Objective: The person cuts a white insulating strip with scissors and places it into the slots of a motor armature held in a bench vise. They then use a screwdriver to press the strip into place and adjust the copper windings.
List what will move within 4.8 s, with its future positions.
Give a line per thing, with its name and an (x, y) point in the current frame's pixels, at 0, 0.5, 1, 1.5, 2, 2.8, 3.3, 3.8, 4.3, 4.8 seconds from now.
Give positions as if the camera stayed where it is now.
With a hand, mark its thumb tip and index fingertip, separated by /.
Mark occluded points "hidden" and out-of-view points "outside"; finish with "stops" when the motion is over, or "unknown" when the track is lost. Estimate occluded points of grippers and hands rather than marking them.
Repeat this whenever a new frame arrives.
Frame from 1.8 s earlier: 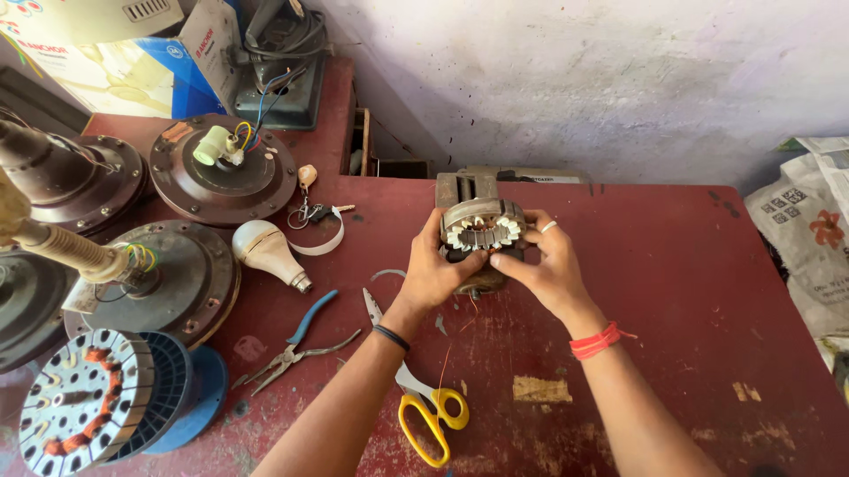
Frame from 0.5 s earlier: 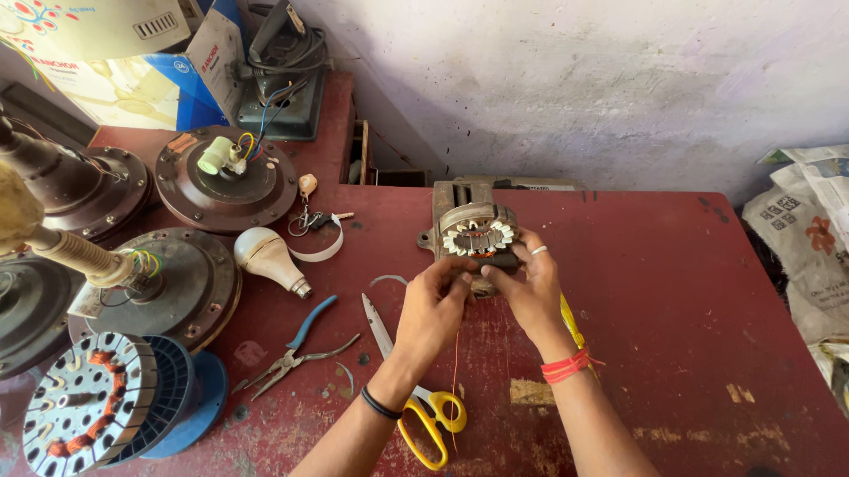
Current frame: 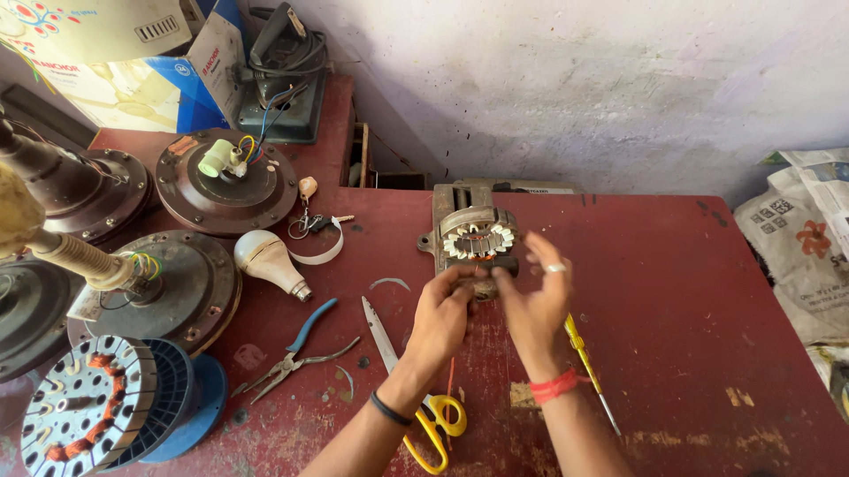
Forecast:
thin copper wire: (452, 364) (471, 336) (470, 293) (462, 353) (452, 361) (464, 346) (452, 347) (465, 359) (483, 393) (478, 378)
left hand: (467, 286)/(485, 275) (456, 353)/(469, 340) (457, 295)/(466, 281) (456, 265)/(452, 259) (451, 255)/(445, 260) (458, 258)/(452, 252) (451, 251)/(444, 254) (455, 250)/(449, 255) (446, 263)/(438, 222) (460, 261)/(471, 215)
right hand: (501, 270)/(525, 238) (473, 297)/(471, 290) (482, 298)/(475, 293) (477, 245)/(481, 239) (484, 268)/(489, 260) (474, 264)/(475, 253) (474, 270)/(479, 267) (466, 275)/(463, 263) (470, 265)/(469, 252) (469, 263)/(470, 254)

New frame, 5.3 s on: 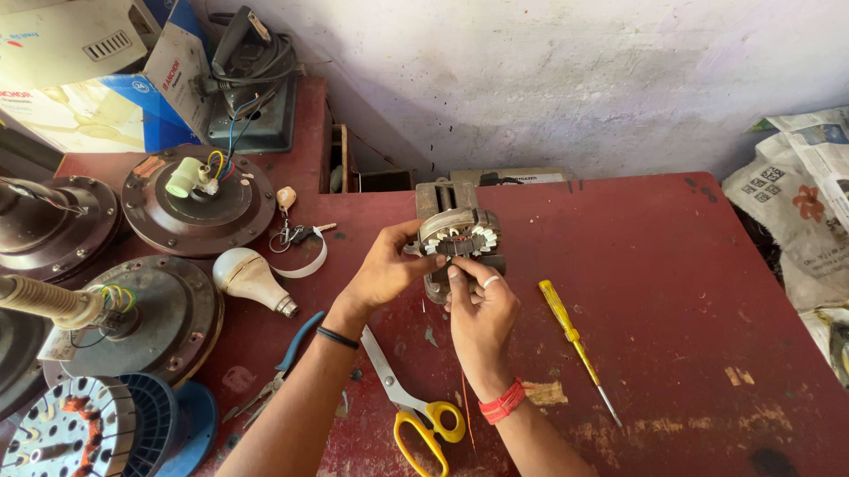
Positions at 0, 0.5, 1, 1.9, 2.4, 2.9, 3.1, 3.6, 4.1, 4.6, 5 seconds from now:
yellow screwdriver: (576, 342) (576, 342) (576, 342) (576, 342) (562, 294) (551, 282) (549, 282) (492, 279) (404, 289) (516, 253) (558, 316)
thin copper wire: (464, 384) (451, 261) (447, 368) (428, 345) stops
left hand: (443, 260)/(450, 230) (408, 215)/(438, 227) (431, 230)/(452, 226) (411, 229)/(422, 205) (437, 300)/(424, 253) (454, 305)/(427, 252) (454, 303)/(428, 251) (455, 293)/(427, 245) (444, 295)/(429, 247) (450, 290)/(428, 244) (452, 291)/(429, 246)
right hand: (453, 270)/(454, 260) (452, 268)/(456, 261) (429, 266)/(438, 256) (525, 286)/(538, 266) (575, 280)/(578, 271) (584, 271)/(586, 271) (582, 271)/(584, 272) (500, 279)/(511, 269) (421, 297)/(421, 279) (523, 262)/(539, 245) (554, 307)/(566, 298)

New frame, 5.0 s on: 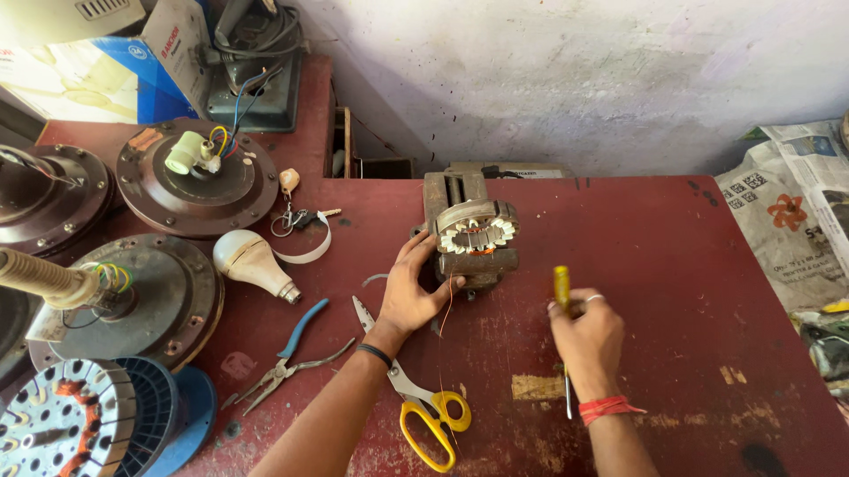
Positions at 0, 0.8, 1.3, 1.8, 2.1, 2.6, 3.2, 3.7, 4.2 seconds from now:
yellow screwdriver: (564, 311) (555, 333) stops
left hand: (460, 283)/(438, 236) (459, 283)/(442, 236) (459, 282)/(443, 235) (421, 254)/(424, 204) (492, 229)/(491, 191) (507, 229)/(502, 205) (511, 232)/(504, 210) (508, 212)/(499, 199) (493, 199)/(496, 192)
right hand: (558, 302)/(570, 293) (463, 300)/(472, 303) (466, 299)/(471, 302) (468, 297)/(469, 303) (463, 297)/(470, 309) stops

